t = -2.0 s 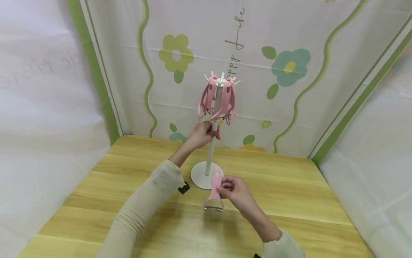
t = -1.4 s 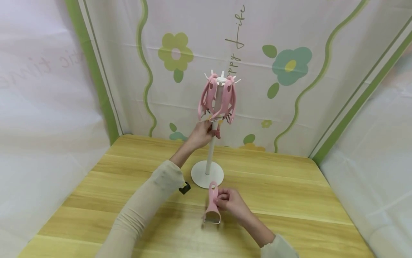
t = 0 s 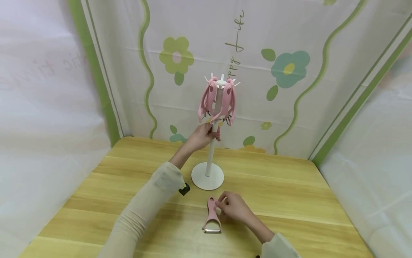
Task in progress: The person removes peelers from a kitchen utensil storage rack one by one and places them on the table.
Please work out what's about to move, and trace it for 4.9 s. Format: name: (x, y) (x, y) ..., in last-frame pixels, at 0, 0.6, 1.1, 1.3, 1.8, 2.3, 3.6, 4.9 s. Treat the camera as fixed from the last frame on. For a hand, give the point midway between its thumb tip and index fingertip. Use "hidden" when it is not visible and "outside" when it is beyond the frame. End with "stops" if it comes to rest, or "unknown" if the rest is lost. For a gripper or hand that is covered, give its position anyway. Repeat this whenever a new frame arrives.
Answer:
pink peeler: (226, 104) (226, 104) (226, 104) (226, 104) (226, 104) (226, 105) (235, 115) (234, 162)
right hand: (217, 206) (219, 168) (227, 125) (228, 114) (225, 103) (227, 103) (236, 111) (234, 162)

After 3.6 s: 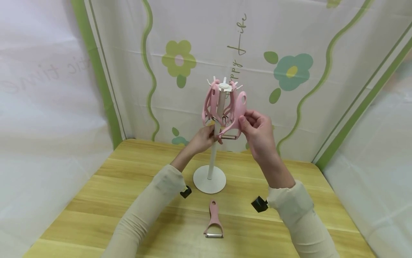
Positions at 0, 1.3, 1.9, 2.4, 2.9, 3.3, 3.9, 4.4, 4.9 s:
pink peeler: (238, 118) (236, 165) (237, 182) (236, 198) (234, 210) (237, 214) (235, 220) stops
right hand: (238, 114) (237, 165) (237, 183) (237, 198) (235, 210) (238, 214) (237, 219) (239, 217) (244, 189)

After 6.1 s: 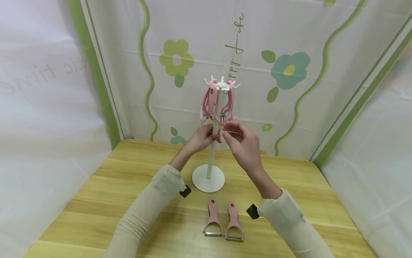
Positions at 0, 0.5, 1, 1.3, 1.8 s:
right hand: (224, 129) (216, 109) (209, 104) (209, 105) (208, 102)

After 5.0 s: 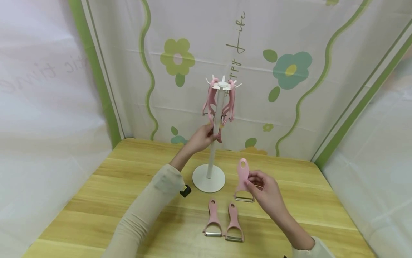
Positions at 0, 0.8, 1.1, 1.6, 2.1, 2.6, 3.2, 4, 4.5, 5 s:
pink peeler: (243, 181) (249, 201) (251, 206) (256, 215) (253, 221) stops
right hand: (245, 182) (251, 201) (254, 207) (259, 215) (257, 220) (256, 223) (254, 194) (236, 120) (225, 105) (230, 104)

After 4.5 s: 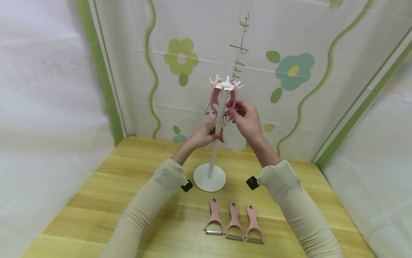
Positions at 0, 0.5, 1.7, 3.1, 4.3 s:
pink peeler: (234, 103) (237, 105) (250, 117) (262, 161) (272, 205)
right hand: (228, 105) (233, 104) (249, 116) (261, 163) (273, 205)

